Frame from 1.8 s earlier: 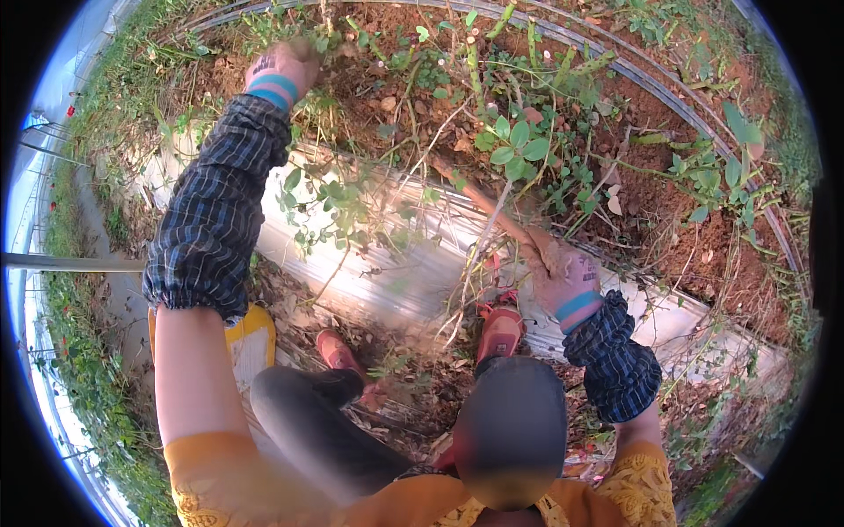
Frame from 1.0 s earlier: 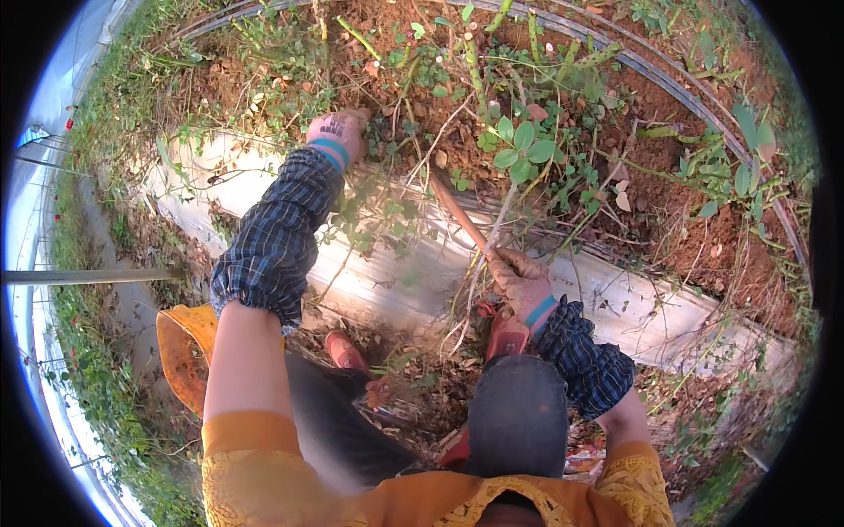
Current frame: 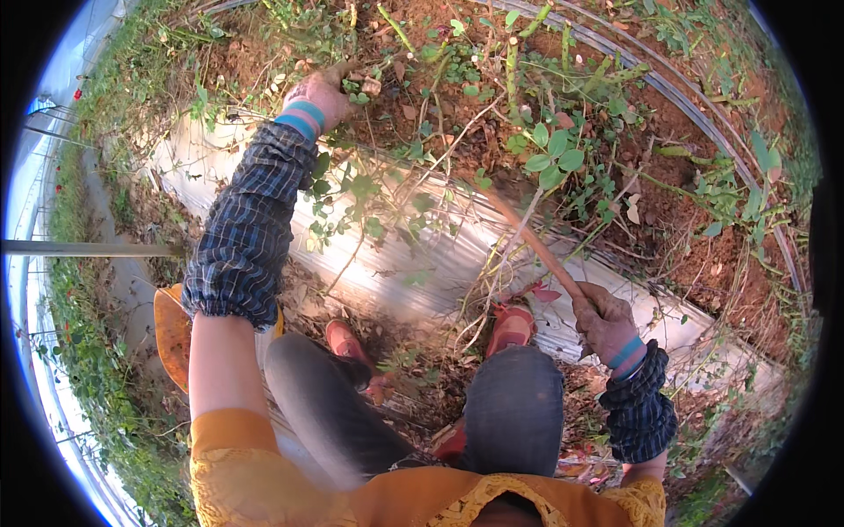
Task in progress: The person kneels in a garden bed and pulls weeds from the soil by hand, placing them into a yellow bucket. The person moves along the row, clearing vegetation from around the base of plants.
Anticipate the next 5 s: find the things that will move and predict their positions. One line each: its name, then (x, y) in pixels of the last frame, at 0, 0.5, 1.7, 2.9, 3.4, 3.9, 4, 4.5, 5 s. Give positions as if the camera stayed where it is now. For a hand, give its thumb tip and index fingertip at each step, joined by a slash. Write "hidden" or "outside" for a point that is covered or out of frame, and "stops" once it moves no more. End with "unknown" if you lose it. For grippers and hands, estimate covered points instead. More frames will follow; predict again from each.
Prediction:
small wooden-handled hoe: (524, 233) (501, 208) (471, 202) (487, 205) (496, 196) (501, 205) (492, 204) (512, 208) (475, 209)
yellow bucket: (187, 336) (187, 336) (187, 336) (187, 336) (191, 359) (201, 347) (206, 350) (199, 326) (199, 326)
handful of weeds and dry leaves: (351, 87) (364, 97) (365, 114) (170, 205) (187, 350) hidden hidden hidden hidden
left hand: (353, 104)/(357, 63) (337, 119)/(368, 112) (346, 97)/(360, 94) (117, 231)/(126, 189) (151, 366)/(163, 362) (188, 377)/(166, 361) (177, 352)/(155, 341) (186, 165)/(184, 139) (359, 140)/(381, 103)
right hand: (578, 301)/(576, 290) (541, 261)/(541, 249) (505, 265)/(501, 260) (514, 254)/(512, 254) (517, 234)/(522, 238) (516, 240)/(518, 248) (512, 243)/(512, 245) (562, 260)/(564, 256) (509, 253)/(511, 260)

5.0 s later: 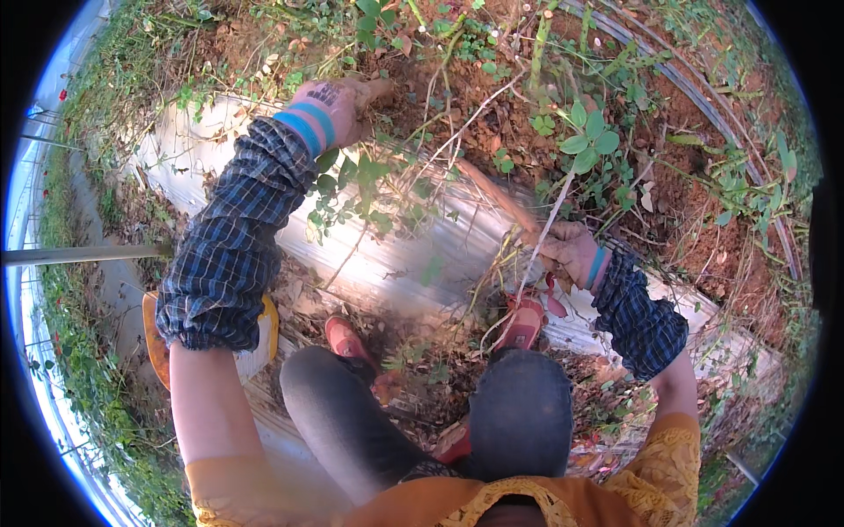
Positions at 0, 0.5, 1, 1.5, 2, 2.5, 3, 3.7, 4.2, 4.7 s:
small wooden-handled hoe: (493, 192) (493, 192) (493, 194) (493, 194) (491, 190) (493, 193) (493, 194) (492, 190) (497, 192) (564, 219)
small handful of green weeds: hidden hidden hidden hidden hidden hidden hidden hidden (295, 34) (269, 58)
left hand: (371, 119)/(394, 81) (389, 124)/(389, 106) (341, 50)/(333, 50) (385, 136)/(384, 121) (393, 123)/(387, 114) (391, 123)/(388, 112) (379, 99)/(378, 75) (327, 67)/(299, 23) (301, 43)/(286, 38) (280, 60)/(273, 52)
right hand: (530, 238)/(530, 244) (530, 238)/(524, 245) (529, 239)/(520, 238) (529, 238)/(519, 236) (530, 234)/(523, 240) (528, 235)/(527, 242) (532, 239)/(523, 244) (532, 237)/(526, 240) (538, 244)/(533, 237) (616, 315)/(620, 302)

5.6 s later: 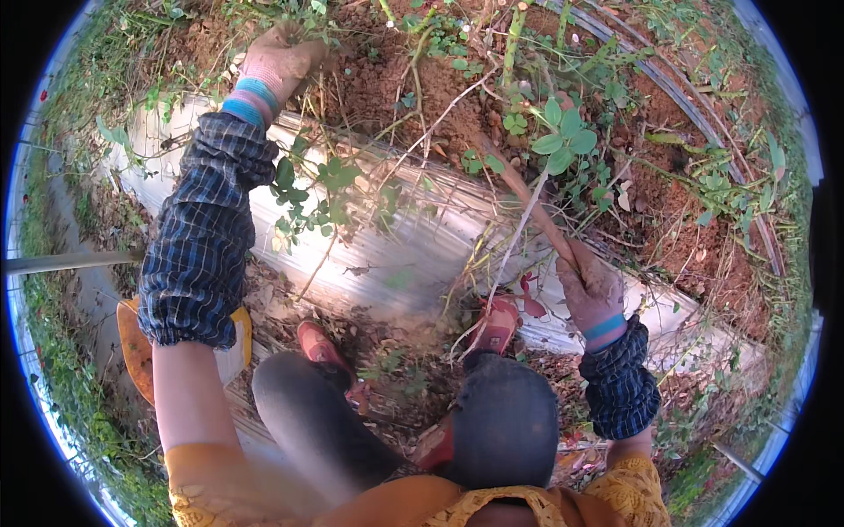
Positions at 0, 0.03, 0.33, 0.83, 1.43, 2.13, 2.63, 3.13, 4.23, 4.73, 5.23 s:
small wooden-handled hoe: (524, 195) (532, 201) (554, 229) (476, 196) (474, 188) (501, 210) (498, 203) (498, 207) (541, 241) (511, 163) (480, 163)
yellow bucket: (182, 348) (182, 348) (182, 348) (182, 348) (182, 348) (182, 348) (182, 348) (182, 348) (179, 363) (165, 363) (165, 363)
small handful of green weeds: (311, 34) (313, 41) (322, 59) (340, 92) (337, 90) (335, 87) (376, 101) (351, 96) hidden hidden hidden
left hand: (320, 44)/(306, 34) (318, 59)/(305, 42) (366, 139)/(358, 103) (343, 96)/(347, 80) (397, 118)/(415, 85) (352, 91)/(346, 74) (381, 118)/(383, 91) (374, 108)/(367, 91) (136, 370)/(113, 359) (85, 329)/(78, 323) (280, 97)/(271, 83)
right hand: (558, 261)/(564, 239) (570, 272)/(577, 250) (616, 310)/(618, 288) (510, 272)/(509, 259) (510, 272)/(508, 259) (552, 306)/(550, 295) (554, 293)/(549, 282) (552, 291)/(550, 278) (559, 321)/(554, 309) (546, 246)/(540, 248) (493, 230)/(494, 223)

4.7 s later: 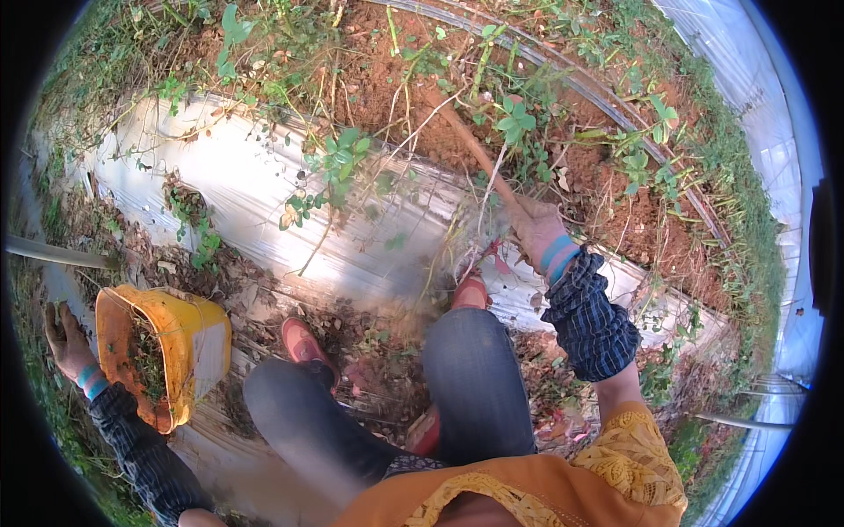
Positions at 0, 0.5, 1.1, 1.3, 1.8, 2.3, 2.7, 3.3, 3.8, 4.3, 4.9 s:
small wooden-handled hoe: (477, 152) (453, 156) (531, 203) (576, 237) (758, 215) (687, 241) (725, 209) (641, 216) (645, 171) (605, 230) (608, 243)
bunch of leafy weeds: hidden hidden (357, 170) (355, 171) (290, 212) (270, 240) (273, 247) (280, 257) (299, 258) (287, 278) (540, 150)
left hand: (65, 305)/(57, 300) (333, 85)/(318, 76) (353, 129)/(349, 128) (342, 151)/(345, 147) (257, 189)/(269, 178) (244, 222)/(258, 218) (250, 225)/(261, 223) (264, 233)/(270, 233) (287, 233)/(290, 236) (276, 246)/(276, 249) (546, 170)/(536, 140)
right hand: (509, 209)/(503, 215) (465, 206)/(465, 203) (564, 280)/(569, 273) (606, 323)/(610, 318) (709, 243)/(711, 246) (657, 304)/(650, 302) (691, 263)/(687, 255) (620, 280)/(619, 268) (614, 219)/(605, 219) (586, 304)/(576, 305) (610, 310)/(604, 305)

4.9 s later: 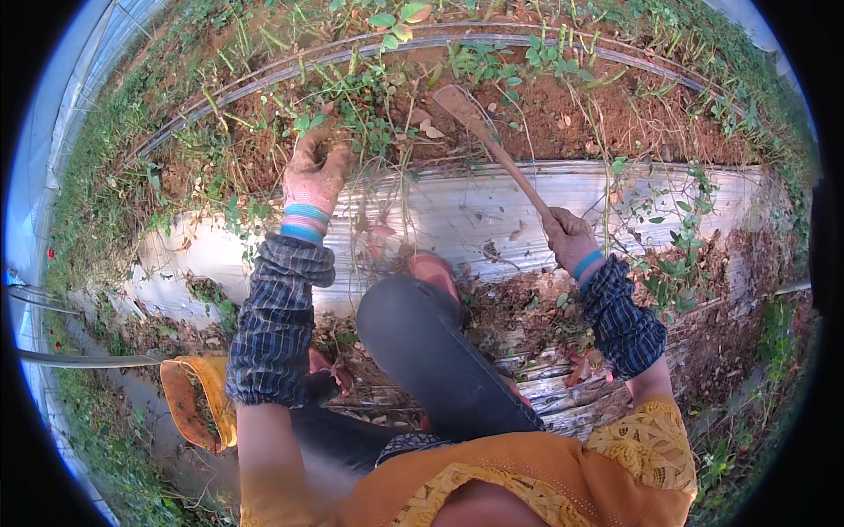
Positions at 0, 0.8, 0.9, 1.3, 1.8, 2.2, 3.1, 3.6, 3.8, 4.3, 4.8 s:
small wooden-handled hoe: (502, 157) (418, 163) (420, 161) (465, 165) (489, 171) (422, 191) (464, 198) (503, 181) (495, 176) (437, 191) (441, 188)
bunch of leafy weeds: (330, 136) (340, 125) (341, 124) (345, 119) (301, 220) (202, 361) (208, 367) (212, 360) (226, 326) (359, 157) hidden
left hand: (339, 146)/(328, 130) (369, 117)/(359, 117) (369, 119)/(358, 120) (359, 118)/(353, 119) (302, 220)/(298, 215) (180, 367)/(179, 353) (201, 375)/(199, 374) (208, 366)/(199, 352) (226, 333)/(219, 312) (370, 162)/(356, 150) (384, 130)/(379, 123)
right hand: (545, 221)/(543, 220) (452, 186)/(448, 178) (454, 185)/(449, 178) (518, 205)/(518, 201) (543, 223)/(544, 219) (508, 248)/(506, 231) (522, 239)/(522, 222) (563, 214)/(562, 203) (548, 200)/(546, 192) (455, 216)/(459, 211) (476, 226)/(479, 218)

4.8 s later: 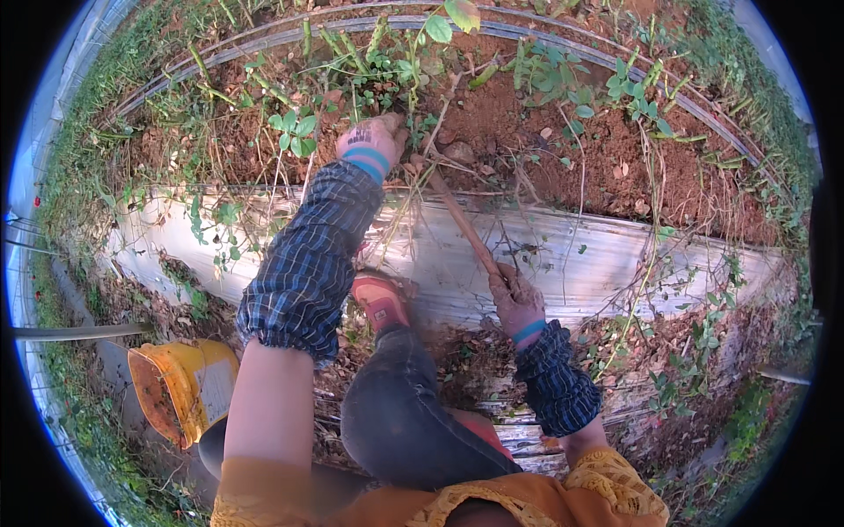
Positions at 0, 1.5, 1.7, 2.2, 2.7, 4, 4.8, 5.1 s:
bunch of leafy weeds: hidden (201, 287) (197, 267) (205, 278) (274, 280) (278, 273) (271, 269) (267, 266)
left hand: (403, 133)/(397, 120) (181, 275)/(191, 267) (178, 253)/(190, 246) (183, 269)/(196, 259) (262, 267)/(269, 260) (272, 271)/(277, 251) (269, 263)/(265, 248) (264, 263)/(261, 247)
right hand: (493, 282)/(498, 268) (397, 76)/(420, 75) (402, 72)/(416, 75) (382, 86)/(380, 88) (287, 287)/(287, 267) (324, 257)/(327, 254) (427, 140)/(448, 129) (454, 139)/(459, 138)

